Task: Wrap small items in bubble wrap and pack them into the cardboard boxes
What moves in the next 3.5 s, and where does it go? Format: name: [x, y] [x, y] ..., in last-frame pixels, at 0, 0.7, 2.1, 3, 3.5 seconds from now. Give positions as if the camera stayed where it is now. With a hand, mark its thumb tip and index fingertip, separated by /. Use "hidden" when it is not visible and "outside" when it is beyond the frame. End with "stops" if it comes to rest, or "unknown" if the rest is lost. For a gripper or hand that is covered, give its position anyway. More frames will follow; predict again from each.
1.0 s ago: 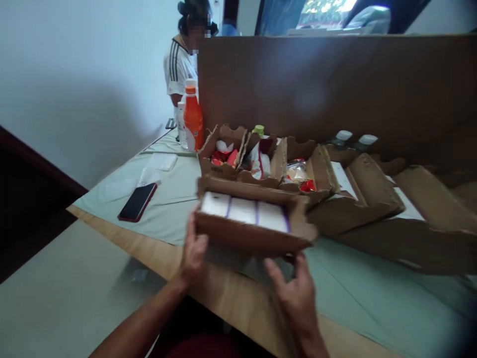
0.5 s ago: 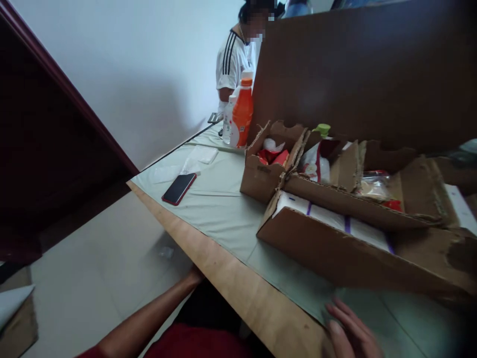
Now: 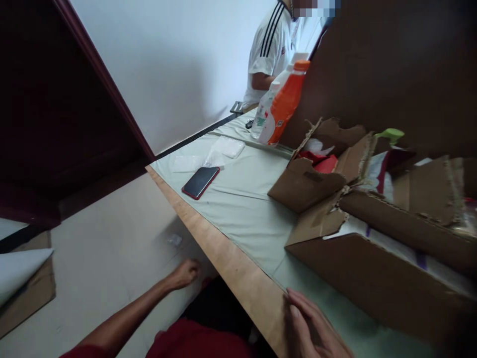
bubble wrap sheet: [195, 160] [200, 159] [338, 334] [330, 335] outside
left hand: [206, 252]/[206, 253] [179, 166]/[177, 166] [303, 259]/[296, 223] [272, 276]/[270, 279] [289, 292]/[300, 290]
right hand: [293, 309]/[286, 294] [221, 163]/[221, 165] outside outside outside

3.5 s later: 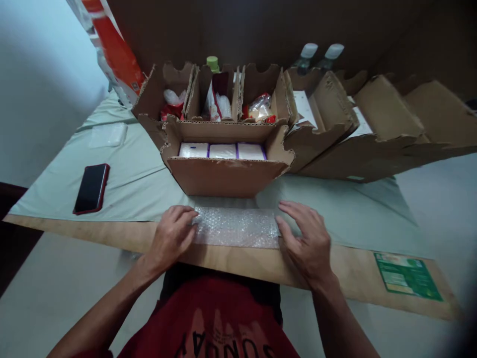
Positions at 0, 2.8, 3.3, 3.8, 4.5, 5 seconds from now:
cardboard box with white and purple packs: [226, 162] [226, 162] [226, 162] [226, 162] [235, 188] [246, 201]
bubble wrap sheet: [236, 227] [226, 143] [230, 147] [234, 145] [230, 184] [240, 190]
left hand: [193, 222]/[199, 215] [191, 134]/[188, 140] [213, 139]/[218, 151] [199, 137]/[206, 141] [192, 211]/[165, 180] [195, 208]/[176, 170]

